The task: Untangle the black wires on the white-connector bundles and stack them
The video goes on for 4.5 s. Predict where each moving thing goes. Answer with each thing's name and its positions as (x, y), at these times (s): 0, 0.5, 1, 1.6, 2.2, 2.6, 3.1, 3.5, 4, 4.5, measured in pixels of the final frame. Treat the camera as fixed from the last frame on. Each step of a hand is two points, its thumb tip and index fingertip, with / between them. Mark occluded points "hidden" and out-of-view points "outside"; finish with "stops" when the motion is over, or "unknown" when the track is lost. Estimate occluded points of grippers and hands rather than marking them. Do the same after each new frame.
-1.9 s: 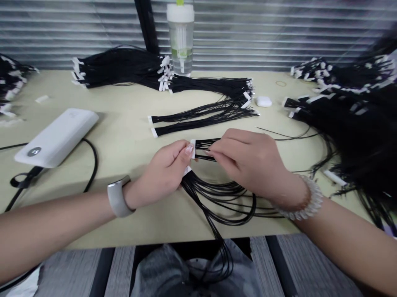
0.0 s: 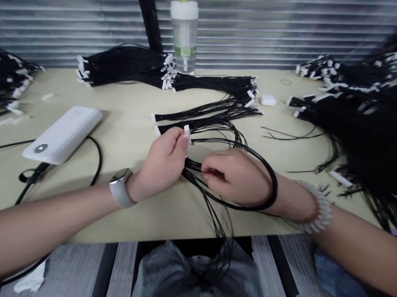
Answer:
black wire bundle with white connectors: (206, 173) (212, 171) (213, 168) (215, 172) (217, 180) (216, 182) (216, 175) (211, 165) (209, 165) (213, 167)
left hand: (190, 133)/(184, 151) (183, 129)/(183, 149) (184, 129)/(183, 147) (187, 133)/(185, 151) (192, 140)/(189, 159) (194, 143)/(191, 160) (188, 136)/(187, 153) (175, 126)/(180, 145) (175, 127)/(180, 146) (179, 126)/(181, 148)
right hand: (212, 173)/(209, 178) (224, 173)/(236, 182) (240, 158)/(243, 162) (320, 70)/(342, 20) (221, 147)/(220, 153) (218, 147)/(216, 152) (222, 150)/(232, 136) (230, 175)/(255, 178) (216, 169)/(226, 179) (309, 84)/(306, 63)

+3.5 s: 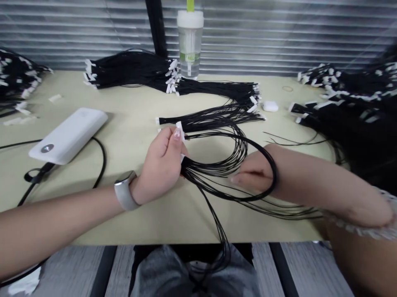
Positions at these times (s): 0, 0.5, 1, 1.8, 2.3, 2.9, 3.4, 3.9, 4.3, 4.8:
black wire bundle with white connectors: (214, 169) (212, 169) (216, 172) (220, 184) (219, 186) (219, 186) (220, 193) (221, 186) (214, 172) (211, 176)
left hand: (180, 130)/(183, 148) (179, 130)/(183, 150) (184, 130)/(185, 152) (195, 139)/(193, 162) (196, 140)/(194, 162) (196, 141)/(194, 163) (203, 148)/(197, 169) (200, 142)/(192, 161) (186, 130)/(184, 152) (191, 135)/(189, 152)
right hand: (233, 179)/(257, 184) (219, 174)/(228, 183) (312, 94)/(309, 74) (230, 149)/(227, 155) (227, 153)/(225, 158) (229, 152)/(227, 158) (219, 155)/(217, 162) (220, 163)/(222, 149) (225, 183)/(248, 187) (196, 177)/(207, 187)

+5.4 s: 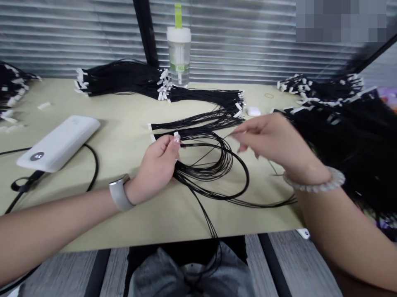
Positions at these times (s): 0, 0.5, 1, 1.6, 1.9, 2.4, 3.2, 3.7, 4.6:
black wire bundle with white connectors: (206, 172) (206, 177) (206, 180) (207, 183) (208, 186) (206, 185) (200, 171) (205, 173) (206, 182)
left hand: (180, 138)/(177, 156) (182, 140)/(180, 159) (185, 142)/(182, 162) (187, 144)/(183, 164) (190, 145)/(183, 165) (186, 143)/(180, 163) (173, 135)/(176, 155) (177, 136)/(178, 157) (182, 142)/(181, 164)
right hand: (237, 139)/(234, 141) (235, 123)/(235, 117) (213, 153)/(208, 157) (213, 151)/(209, 156) (211, 153)/(208, 156) (207, 163)/(211, 154) (191, 178)/(200, 188) (246, 144)/(245, 147) (213, 151)/(213, 155)

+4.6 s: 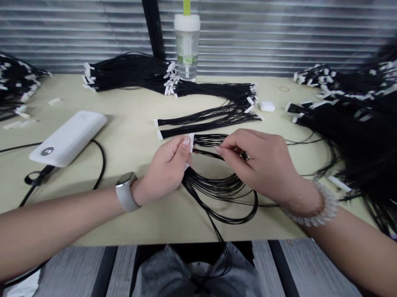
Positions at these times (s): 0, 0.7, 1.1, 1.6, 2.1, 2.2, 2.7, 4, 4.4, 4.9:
black wire bundle with white connectors: (216, 183) (216, 184) (216, 184) (216, 185) (217, 190) (217, 190) (212, 166) (215, 171) (215, 171) (216, 174)
left hand: (191, 139)/(189, 162) (193, 139)/(190, 162) (193, 139)/(191, 163) (193, 141)/(191, 163) (199, 145)/(194, 167) (200, 145)/(194, 166) (179, 129)/(181, 150) (189, 135)/(189, 154) stops
right hand: (225, 150)/(224, 154) (223, 154)/(221, 157) (223, 154)/(222, 156) (223, 152)/(221, 154) (216, 155)/(216, 158) (215, 155)/(216, 158) (230, 156)/(256, 160) (200, 180)/(206, 186) (199, 180)/(206, 187) (249, 145)/(247, 150)

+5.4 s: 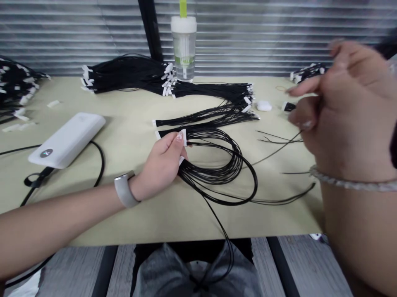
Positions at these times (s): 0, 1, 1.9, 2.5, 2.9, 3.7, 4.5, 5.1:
black wire bundle with white connectors: (213, 174) (215, 185) (217, 191) (218, 191) (218, 193) (208, 163) (210, 170) (210, 171)
left hand: (185, 134)/(184, 155) (194, 142)/(193, 164) (200, 146)/(195, 167) (200, 148)/(195, 167) (201, 150)/(194, 168) (173, 128)/(177, 150) (182, 136)/(183, 156) (183, 134)/(183, 156)

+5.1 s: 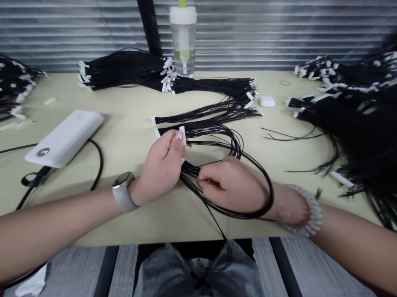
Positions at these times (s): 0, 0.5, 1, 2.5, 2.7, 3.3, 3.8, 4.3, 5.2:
black wire bundle with white connectors: (212, 170) (218, 177) (218, 180) (218, 188) (217, 188) (217, 188) (217, 190) (216, 192) (218, 195)
left hand: (183, 132)/(183, 155) (185, 134)/(185, 156) (189, 135)/(187, 158) (197, 139)/(193, 164) (197, 138)/(193, 163) (196, 139)/(193, 163) (199, 141)/(195, 164) (201, 143)/(195, 167) (204, 147)/(199, 167)

